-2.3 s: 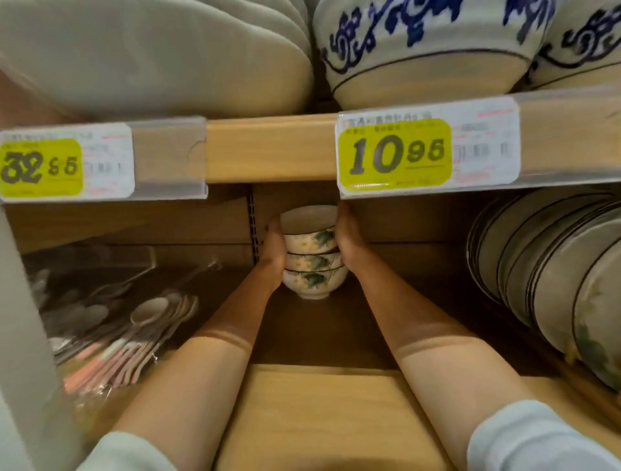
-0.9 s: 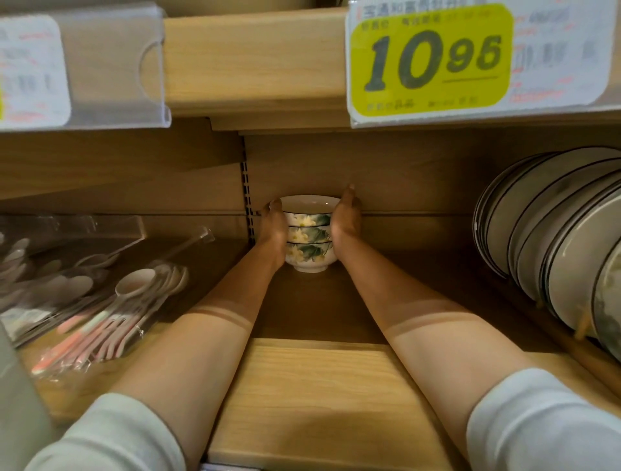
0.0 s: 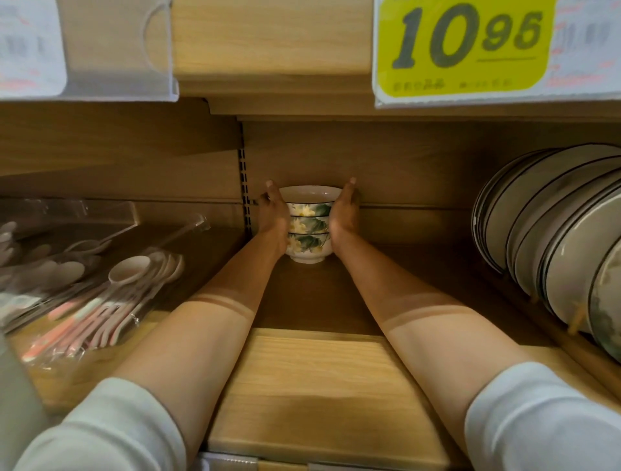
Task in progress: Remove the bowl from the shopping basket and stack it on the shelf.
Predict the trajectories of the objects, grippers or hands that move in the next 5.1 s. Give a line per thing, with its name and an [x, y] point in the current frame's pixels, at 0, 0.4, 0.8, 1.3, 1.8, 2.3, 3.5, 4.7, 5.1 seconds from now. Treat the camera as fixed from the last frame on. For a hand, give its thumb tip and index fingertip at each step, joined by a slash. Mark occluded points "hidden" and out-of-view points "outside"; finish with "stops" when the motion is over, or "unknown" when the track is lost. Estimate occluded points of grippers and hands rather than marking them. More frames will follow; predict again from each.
left hand: [267, 181]/[268, 191] [260, 180]/[273, 190] [267, 185]/[295, 198] [224, 315]/[275, 307] unknown
right hand: [354, 180]/[343, 186] [355, 179]/[348, 185] [369, 173]/[358, 176] [433, 292]/[398, 271] outside unknown

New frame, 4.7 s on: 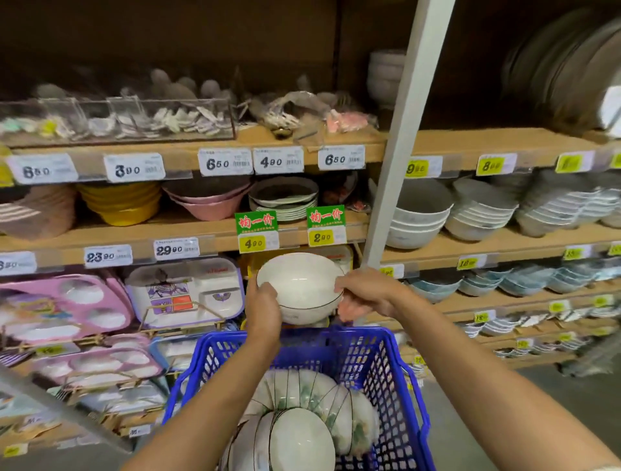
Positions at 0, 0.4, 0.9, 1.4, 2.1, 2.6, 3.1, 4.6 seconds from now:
white floral bowl with dark rim: [300, 287] [351, 229] [551, 198] [606, 155] [491, 94] [464, 89] [468, 94] [454, 26]
left hand: [268, 291]/[267, 267] [314, 222]/[322, 209] [512, 181]/[519, 176] [589, 137]/[559, 135] [470, 80]/[466, 76] [443, 79]/[435, 82] [453, 77]/[445, 84] [441, 12]/[429, 14]
right hand: [334, 292]/[336, 298] [398, 207]/[394, 223] [605, 180]/[582, 160] outside [541, 65]/[513, 71] [487, 79]/[476, 78] [490, 65]/[462, 73] [478, 13]/[462, 12]

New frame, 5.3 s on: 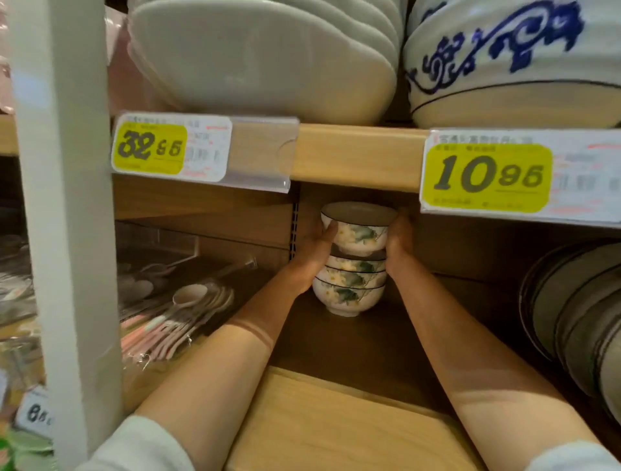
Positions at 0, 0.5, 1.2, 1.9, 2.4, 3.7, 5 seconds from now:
white floral bowl with dark rim: [358, 228] [352, 241] stops
left hand: [334, 218]/[328, 206] [331, 233]/[325, 231] [328, 239]/[330, 239] [318, 221]/[342, 233] [268, 332]/[322, 348] unknown
right hand: [397, 209]/[386, 210] [395, 218]/[376, 232] [393, 219]/[371, 232] [443, 244]/[426, 250] [512, 358]/[457, 357] unknown

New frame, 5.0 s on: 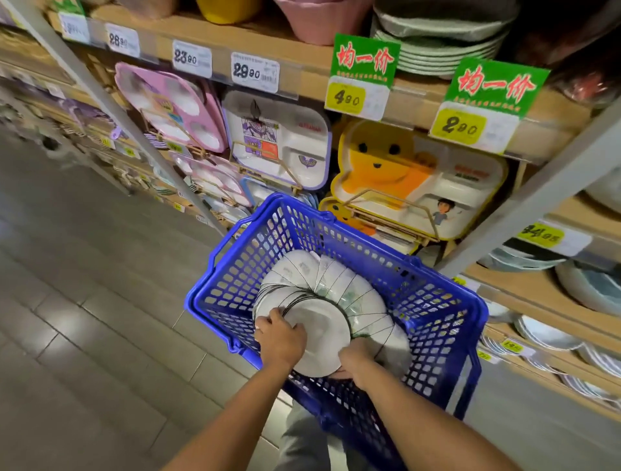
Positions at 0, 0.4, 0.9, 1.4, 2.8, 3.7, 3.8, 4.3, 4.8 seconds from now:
white floral bowl with dark rim: [315, 336] [333, 315] [330, 212] [517, 124] hidden hidden hidden hidden hidden
left hand: [297, 323]/[278, 312] [297, 307]/[281, 299] [305, 220]/[297, 168] [398, 100]/[418, 47] unknown
right hand: [349, 350]/[345, 350] [362, 337]/[366, 328] [373, 249]/[378, 249] outside unknown

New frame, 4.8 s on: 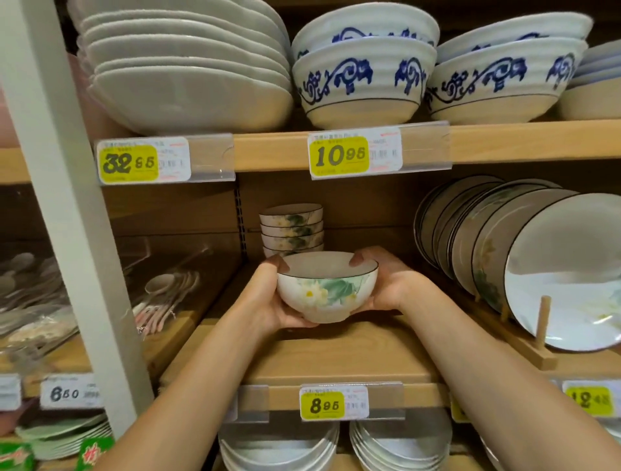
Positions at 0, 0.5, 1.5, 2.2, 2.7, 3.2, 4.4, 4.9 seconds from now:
white floral bowl with dark rim: [327, 286] [299, 217] [296, 201] [291, 208] stops
left hand: [292, 267]/[308, 271] [254, 192]/[278, 199] [264, 182]/[277, 190] [255, 199]/[268, 200] [253, 204]/[252, 206] [252, 207]/[260, 210] [254, 204]/[272, 206] [232, 306]/[277, 305]
right hand: [347, 266]/[334, 267] [332, 191]/[323, 190] [322, 173]/[317, 179] [320, 190]/[309, 202] [328, 189]/[316, 199] [325, 190]/[314, 200] [359, 205]/[342, 215] [380, 303]/[361, 299]

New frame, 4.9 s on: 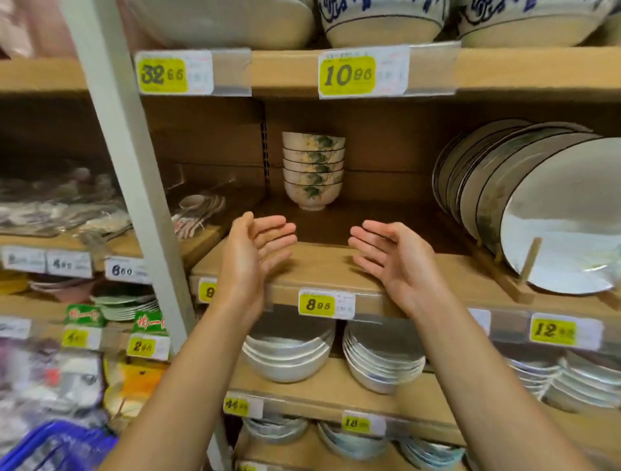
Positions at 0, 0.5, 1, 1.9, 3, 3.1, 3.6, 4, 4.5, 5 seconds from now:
white floral bowl with dark rim: hidden outside outside outside outside [116, 451] [141, 391] [251, 436] [378, 382] [364, 257]
left hand: [247, 213]/[286, 218] outside outside outside outside/[49, 456] [28, 449]/[54, 419] [33, 369]/[56, 360] [114, 427]/[141, 418] [279, 358]/[287, 365] [303, 232]/[315, 228]
right hand: [377, 228]/[361, 224] [220, 428]/[193, 440] outside outside outside outside [70, 427]/[82, 443] outside [450, 464]/[430, 392] [404, 255]/[392, 236]

